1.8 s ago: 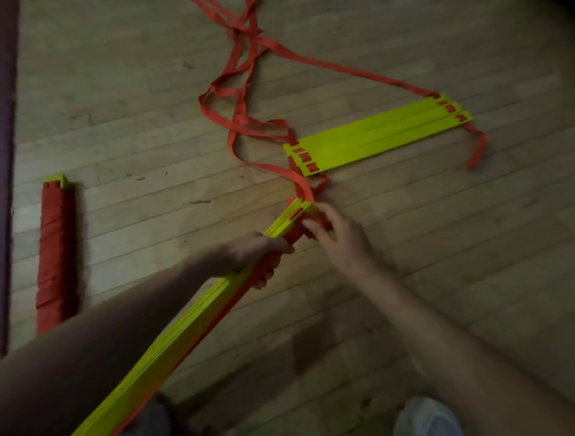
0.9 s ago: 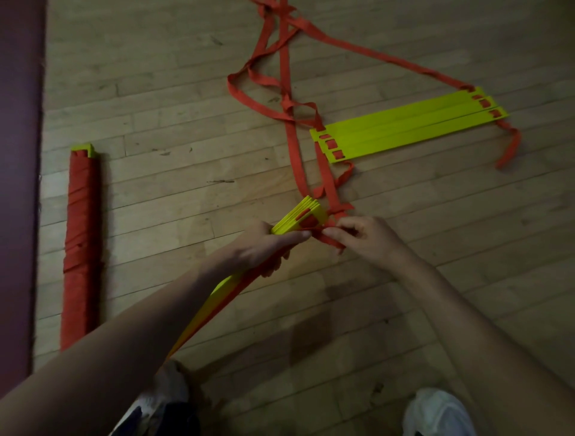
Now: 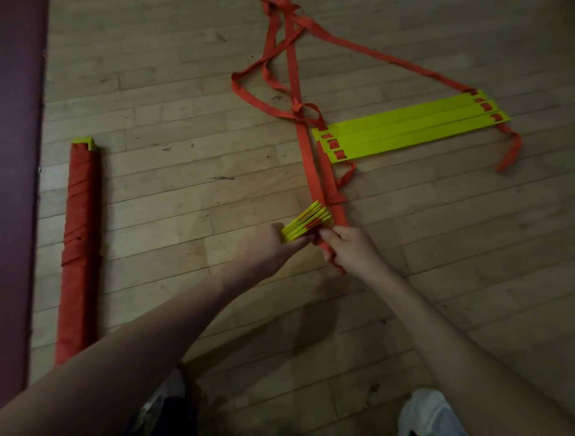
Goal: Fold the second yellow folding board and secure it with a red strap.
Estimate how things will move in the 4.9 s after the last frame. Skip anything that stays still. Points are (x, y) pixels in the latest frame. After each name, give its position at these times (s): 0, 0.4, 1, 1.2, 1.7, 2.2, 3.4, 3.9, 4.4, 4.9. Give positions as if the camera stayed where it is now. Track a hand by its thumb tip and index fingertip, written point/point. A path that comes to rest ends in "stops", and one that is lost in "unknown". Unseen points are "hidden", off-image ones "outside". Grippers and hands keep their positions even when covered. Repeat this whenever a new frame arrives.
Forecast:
yellow folding board (stack of slats): (298, 229) (228, 302) (224, 294) (237, 285) (307, 233) (267, 283) (265, 293) (267, 295) (242, 305) (228, 303)
red strap: (332, 247) (336, 253) (331, 260) (330, 259) (326, 255) (333, 261) (329, 269) (328, 272) (324, 267) (326, 264)
left hand: (312, 233)/(286, 243) (294, 233)/(302, 247) (302, 254)/(306, 250) (302, 252)/(299, 242) (309, 244)/(297, 220) (309, 206)/(307, 233) (312, 237)/(325, 217) (297, 244)/(300, 250) (297, 245)/(302, 278) (286, 241)/(288, 272)
right hand: (322, 228)/(322, 246) (323, 232)/(319, 247) (320, 244)/(316, 254) (317, 247)/(319, 258) (313, 213)/(322, 251) (318, 230)/(332, 253) (313, 234)/(324, 260) (314, 239)/(320, 257) (312, 236)/(322, 259) (315, 259)/(313, 258)

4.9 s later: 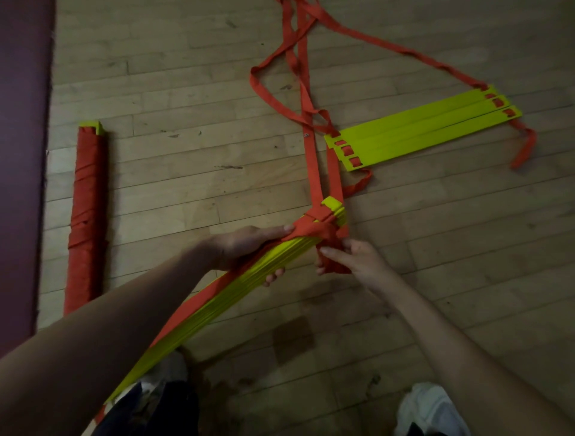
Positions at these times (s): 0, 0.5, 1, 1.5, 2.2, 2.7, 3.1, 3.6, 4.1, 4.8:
yellow folding board (stack of slats): (234, 290) (244, 269) (320, 226) (253, 278) (311, 234) (274, 270) (271, 239) hidden hidden hidden
red strap: (332, 256) (334, 257) (339, 251) (340, 252) (356, 255) (358, 262) (386, 230) hidden hidden hidden
left hand: (294, 231)/(294, 262) (303, 223)/(294, 242) (321, 236)/(308, 225) (321, 249)/(311, 263) (333, 256)/(307, 233) (315, 263)/(318, 255) (341, 222)/(332, 216) unknown
right hand: (321, 250)/(320, 250) (324, 254)/(325, 262) (325, 205)/(327, 241) (329, 223)/(331, 246) (341, 248)/(347, 264) (350, 249)/(353, 267) (369, 214)/(371, 229) unknown

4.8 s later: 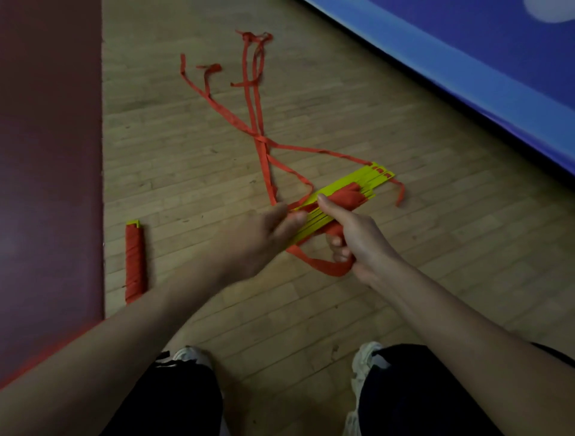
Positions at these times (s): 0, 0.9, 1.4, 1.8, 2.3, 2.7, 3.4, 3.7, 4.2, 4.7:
yellow folding board (stack of slats): (301, 229) (242, 258) (244, 258) (248, 257) (245, 261) (232, 261) (283, 230) (212, 277) (248, 267) (239, 256)
red strap: (332, 261) (335, 245) (332, 249) (333, 251) (329, 252) (321, 251) (330, 248) (334, 266) (332, 260) (322, 251)
left hand: (307, 217)/(291, 227) (287, 231)/(279, 252) (284, 210)/(287, 258) (278, 219)/(293, 226) (289, 241)/(286, 220) (274, 234)/(275, 228) (293, 238)/(290, 234) (304, 243)/(303, 218) (291, 232)/(281, 269) (277, 221)/(276, 243)
right hand: (316, 197)/(323, 221) (317, 206)/(319, 228) (317, 209)/(323, 231) (320, 204)/(327, 226) (315, 214)/(304, 229) (308, 240)/(312, 243) (317, 206)/(333, 244) (314, 216)/(328, 240) (317, 207)/(330, 236) (308, 243)/(300, 243)

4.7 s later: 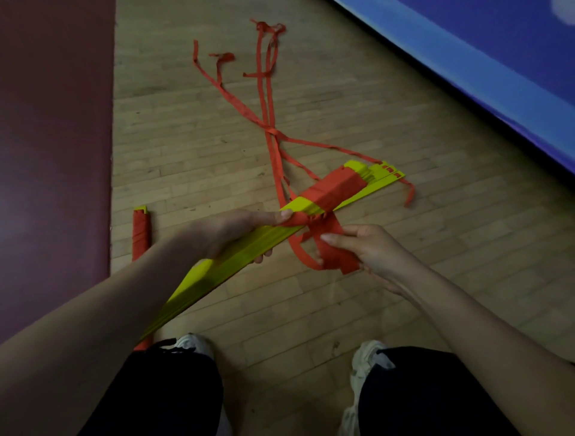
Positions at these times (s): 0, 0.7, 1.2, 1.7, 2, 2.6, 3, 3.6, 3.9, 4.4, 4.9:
yellow folding board (stack of slats): (252, 247) (298, 221) (301, 239) (262, 262) (267, 247) (262, 242) (263, 247) (258, 260) (268, 251) (261, 238) (259, 234)
red strap: (334, 247) (342, 250) (349, 270) (342, 266) (331, 246) (335, 246) (342, 252) (345, 264) (345, 260) (332, 244) (334, 238)
left hand: (292, 214)/(288, 237) (319, 226)/(290, 234) (319, 247)/(297, 244) (295, 232)/(293, 266) (306, 220)/(293, 246) (302, 227)/(293, 239) (318, 231)/(298, 227) (323, 247)/(307, 219) (297, 217)/(296, 255) (294, 230)/(277, 252) (296, 213)/(279, 237)
right hand: (320, 238)/(312, 237) (330, 203)/(342, 245) (324, 219)/(342, 242) (323, 214)/(346, 248) (317, 216)/(320, 231) (311, 228)/(318, 238) (317, 208)/(323, 239) (320, 213)/(329, 226) (321, 206)/(335, 226) (314, 223)/(316, 228) (318, 220)/(325, 235)

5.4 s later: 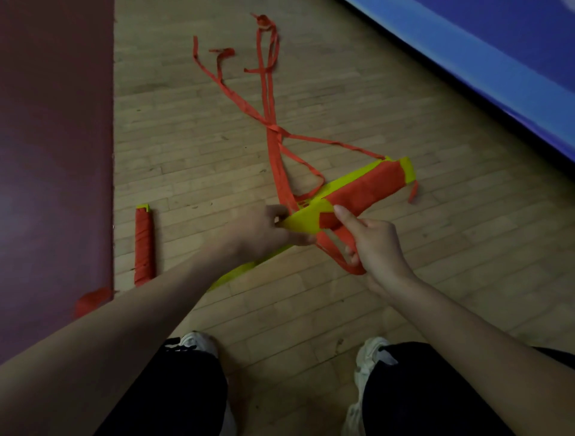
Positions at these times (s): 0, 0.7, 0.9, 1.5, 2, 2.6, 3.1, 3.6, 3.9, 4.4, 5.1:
yellow folding board (stack of slats): (287, 229) (279, 253) (280, 246) (266, 232) (293, 227) (281, 238) (282, 215) (285, 216) (299, 224) (271, 246) (291, 220)
red strap: (344, 247) (349, 257) (349, 254) (336, 241) (344, 245) (351, 251) (338, 233) (343, 235) (346, 249) (350, 253) (354, 237)
left hand: (316, 232)/(297, 221) (317, 222)/(310, 241) (309, 227)/(292, 266) (287, 210)/(278, 247) (314, 228)/(297, 238) (313, 234)/(309, 237) (294, 230)/(300, 235) (302, 216)/(299, 223) (312, 230)/(297, 221) (328, 241)/(319, 205) (295, 236)/(298, 243)
right hand: (336, 202)/(345, 239) (335, 205)/(345, 221) (336, 200)/(346, 218) (317, 229)/(321, 234) (331, 199)/(345, 238) (338, 199)/(349, 218) (326, 204)/(320, 208) (314, 211)/(322, 223) (330, 202)/(337, 235) (333, 205)/(333, 214) (332, 197)/(333, 211)

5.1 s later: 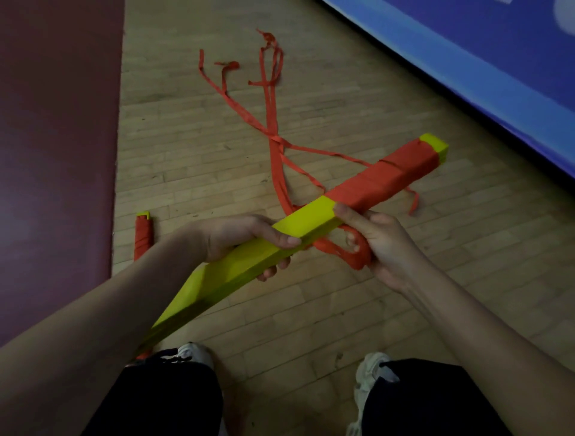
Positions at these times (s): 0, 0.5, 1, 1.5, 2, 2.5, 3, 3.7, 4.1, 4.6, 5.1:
yellow folding board (stack of slats): (292, 231) (274, 223) (298, 228) (292, 237) (288, 218) (276, 216) (292, 225) (298, 250) (304, 234) (284, 206) (284, 202)
red strap: (355, 250) (345, 236) (351, 258) (353, 259) (343, 235) (340, 228) (340, 245) (355, 258) (366, 243) (351, 218) (358, 215)
left hand: (296, 247)/(298, 255) (292, 231)/(291, 233) (308, 235)/(297, 218) (310, 217)/(307, 245) (299, 202)/(290, 233) (300, 207)/(298, 217) (314, 231)/(294, 229) (332, 221)/(316, 227) (320, 212)/(333, 244) (297, 203)/(301, 216) (283, 225)/(294, 215)
right hand: (334, 208)/(334, 223) (321, 224)/(327, 229) (331, 205)/(335, 230) (334, 209)/(332, 224) (324, 219)/(321, 216) (329, 212)/(325, 214) (324, 214)/(337, 236) (339, 200)/(350, 221) (370, 174)/(371, 200) (342, 219)/(331, 219) (339, 219)/(343, 229)

